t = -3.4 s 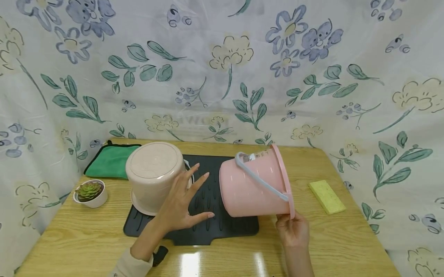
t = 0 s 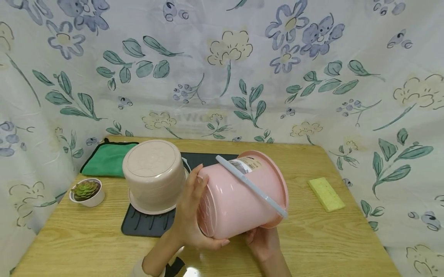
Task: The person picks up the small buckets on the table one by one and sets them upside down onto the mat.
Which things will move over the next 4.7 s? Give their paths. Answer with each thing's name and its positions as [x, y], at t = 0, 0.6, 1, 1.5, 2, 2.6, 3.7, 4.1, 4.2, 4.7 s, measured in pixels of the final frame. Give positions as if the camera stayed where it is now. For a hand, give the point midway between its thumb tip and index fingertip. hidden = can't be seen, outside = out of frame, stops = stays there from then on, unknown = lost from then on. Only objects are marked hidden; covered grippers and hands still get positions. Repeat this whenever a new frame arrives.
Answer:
pink bucket with pale blue handle: [241, 196] [230, 179] [226, 177] [223, 179] [222, 182] [222, 180] [223, 178] [224, 178] [225, 178] hidden
left hand: [213, 207] [210, 187] [212, 181] [215, 179] [218, 175] [221, 172] [230, 164] [236, 160] [236, 160] unknown
right hand: [254, 216] [253, 203] [253, 202] [252, 201] [251, 203] [249, 208] stops

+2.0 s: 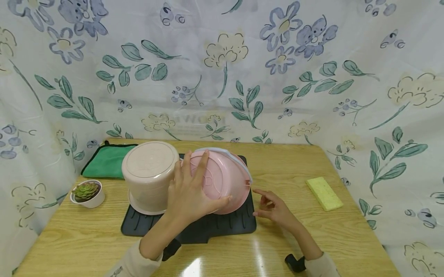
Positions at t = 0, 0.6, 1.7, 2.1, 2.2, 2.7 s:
left hand: [214, 174] [218, 171] [227, 164] [233, 160] [233, 160] unknown

